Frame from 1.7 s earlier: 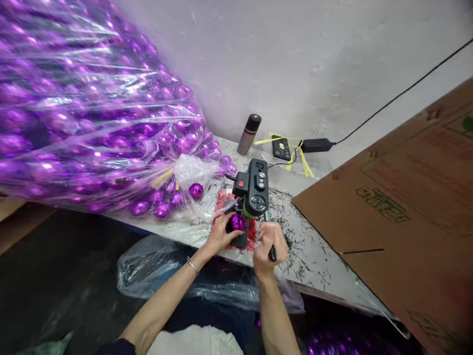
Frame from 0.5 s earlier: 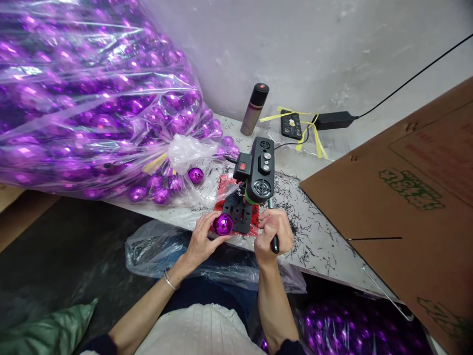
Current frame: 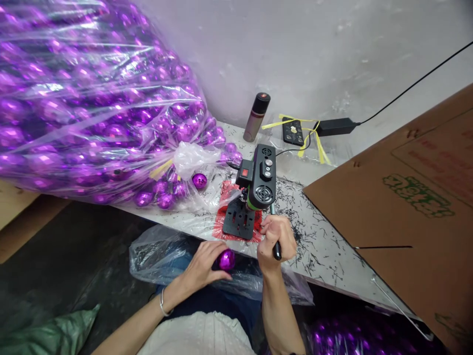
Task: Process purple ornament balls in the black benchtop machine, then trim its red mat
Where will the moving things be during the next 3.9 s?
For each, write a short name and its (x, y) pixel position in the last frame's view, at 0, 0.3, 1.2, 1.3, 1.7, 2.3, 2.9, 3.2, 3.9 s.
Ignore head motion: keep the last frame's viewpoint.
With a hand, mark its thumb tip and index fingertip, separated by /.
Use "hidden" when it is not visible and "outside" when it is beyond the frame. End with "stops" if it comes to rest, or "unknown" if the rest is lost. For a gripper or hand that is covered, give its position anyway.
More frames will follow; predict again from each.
shiny purple ornament ball: (200, 181) (200, 181) (212, 188) (215, 188) (216, 191) (223, 203) (241, 212) stops
black-handled machine lever: (277, 249) (275, 249) (275, 251) (275, 251) (279, 249) (281, 251) (279, 253) (277, 254) (266, 254)
left hand: (232, 282)/(229, 248) (206, 205)/(210, 194) (214, 189)/(211, 180) (216, 190)/(213, 181) (221, 194)/(217, 184) (216, 202)/(223, 201) (244, 222)/(238, 206) (247, 223)/(241, 206) (248, 224)/(241, 206)
right hand: (273, 224)/(261, 236) (272, 225)/(260, 237) (271, 226)/(260, 237) (271, 226)/(260, 237) (270, 230)/(263, 225) (274, 226)/(263, 235) (272, 230)/(261, 236) (270, 232)/(259, 237) (265, 239)/(255, 242)

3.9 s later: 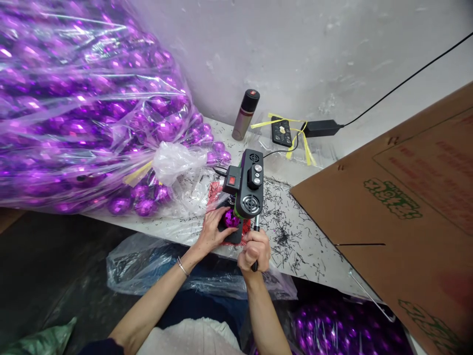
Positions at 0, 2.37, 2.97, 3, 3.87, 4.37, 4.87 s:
shiny purple ornament ball: (212, 158) (208, 169) (218, 213) (219, 214) (231, 217) stops
black-handled machine lever: (254, 263) (264, 265) (272, 264) (272, 264) (267, 266) (256, 265) (253, 263)
left hand: (236, 228)/(230, 209) (215, 175)/(209, 169) (221, 216)/(218, 205) (223, 217)/(218, 204) (235, 228)/(231, 208) stops
right hand: (253, 248)/(243, 250) (259, 240)/(249, 253) (264, 236)/(254, 251) (264, 236)/(254, 251) (261, 242)/(250, 250) (254, 248)/(243, 249) (254, 249)/(242, 250)

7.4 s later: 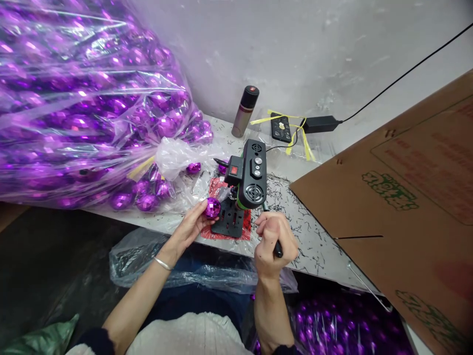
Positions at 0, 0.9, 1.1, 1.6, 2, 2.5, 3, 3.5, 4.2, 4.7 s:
shiny purple ornament ball: (212, 208) (231, 211) (233, 213) (233, 213) (233, 213) (233, 214) (233, 214) (233, 214) (231, 213) (217, 265)
black-handled machine lever: (277, 248) (271, 253) (272, 254) (260, 255) (256, 255) (260, 256) (255, 254) (254, 254) (273, 249) (267, 253)
left hand: (210, 202)/(211, 204) (237, 221)/(230, 201) (238, 223)/(232, 203) (238, 224)/(234, 203) (238, 223)/(233, 203) (238, 224)/(234, 204) (238, 224)/(234, 203) (237, 223)/(233, 203) (237, 222)/(233, 202) (221, 279)/(223, 240)
right hand: (268, 221)/(257, 238) (263, 228)/(253, 240) (263, 228)/(254, 240) (258, 235)/(246, 240) (255, 238)/(243, 240) (258, 236)/(245, 241) (256, 240)/(243, 241) (254, 239)/(242, 240) (266, 227)/(252, 237) (263, 230)/(251, 241)

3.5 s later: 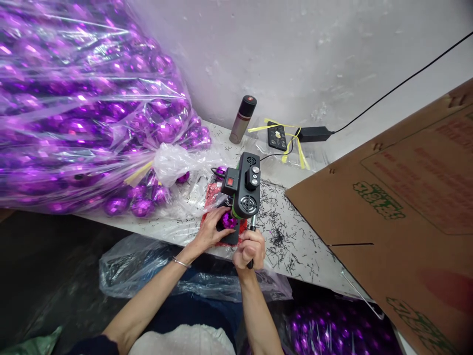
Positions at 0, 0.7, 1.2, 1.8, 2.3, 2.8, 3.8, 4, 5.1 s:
shiny purple ornament ball: (229, 221) (228, 218) (213, 271) hidden hidden hidden hidden hidden hidden
shiny purple ornament ball: (183, 177) (183, 177) (183, 177) (185, 174) (188, 168) (207, 219) (209, 221) (217, 222) (229, 217)
black-handled machine lever: (250, 262) (268, 258) (263, 261) (260, 263) (259, 262) (263, 263) (263, 263) (263, 263) (253, 263)
left hand: (233, 230)/(230, 209) (233, 229)/(230, 208) (216, 288)/(219, 247) (194, 173)/(190, 170) (197, 174)/(193, 170) (204, 215)/(206, 212) (203, 214)/(210, 217) (218, 224)/(214, 214) (233, 227)/(227, 209)
right hand: (250, 247)/(238, 247) (262, 236)/(248, 246) (259, 238)/(247, 249) (255, 239)/(245, 250) (255, 240)/(244, 250) (258, 238)/(247, 248) (258, 239)/(246, 248) (258, 239)/(247, 247) (252, 245)/(240, 247)

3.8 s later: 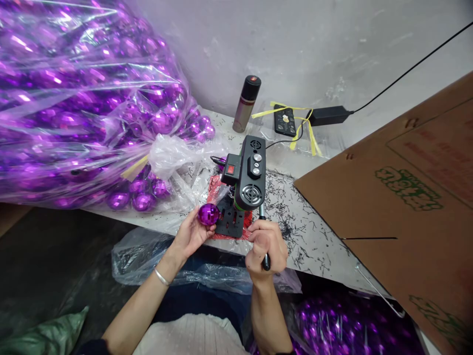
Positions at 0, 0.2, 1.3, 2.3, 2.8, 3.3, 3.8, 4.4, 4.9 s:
shiny purple ornament ball: (208, 215) (216, 216) (231, 211) (230, 212) (230, 212) (230, 213) (231, 213) hidden hidden
black-handled machine lever: (266, 260) (266, 260) (256, 259) (254, 258) (253, 257) (249, 255) (273, 257) (266, 259) (263, 259)
left hand: (205, 207)/(213, 210) (220, 217)/(217, 207) (238, 220)/(230, 202) (238, 221)/(231, 202) (238, 221)/(231, 203) (238, 220)/(230, 202) (239, 219)/(231, 201) (217, 264)/(217, 234) unknown
right hand: (261, 234)/(248, 243) (261, 234)/(249, 243) (254, 240)/(242, 242) (256, 241)/(241, 242) (255, 242)/(241, 243) (251, 242)/(239, 241) (266, 230)/(252, 243) (262, 232)/(249, 244) (261, 234)/(246, 243)

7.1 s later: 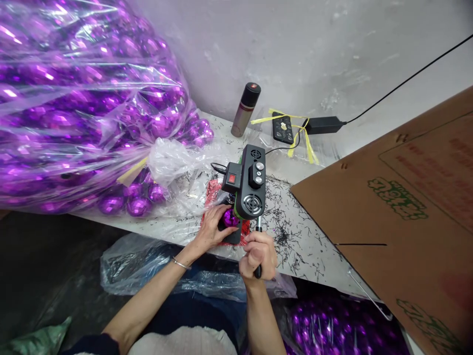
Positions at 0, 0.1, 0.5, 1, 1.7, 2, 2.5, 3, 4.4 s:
shiny purple ornament ball: (231, 218) (230, 217) (231, 219) (230, 218) (229, 220) (229, 222) (229, 221) (229, 221) (198, 286)
black-handled machine lever: (257, 269) (255, 269) (256, 269) (254, 268) (251, 266) (275, 269) (255, 268) (246, 261) (264, 269)
left hand: (236, 228)/(231, 207) (236, 228)/(230, 208) (236, 229)/(231, 208) (236, 229)/(230, 208) (235, 227)/(230, 207) (236, 227)/(232, 207) (236, 227)/(231, 207) (234, 226)/(231, 207) (210, 291)/(204, 256)
right hand: (257, 249)/(243, 251) (255, 249)/(241, 250) (257, 250)/(242, 252) (257, 252)/(240, 251) (253, 251)/(239, 250) (269, 239)/(252, 253) (257, 249)/(242, 251) (248, 250)/(237, 248) (263, 243)/(248, 254)

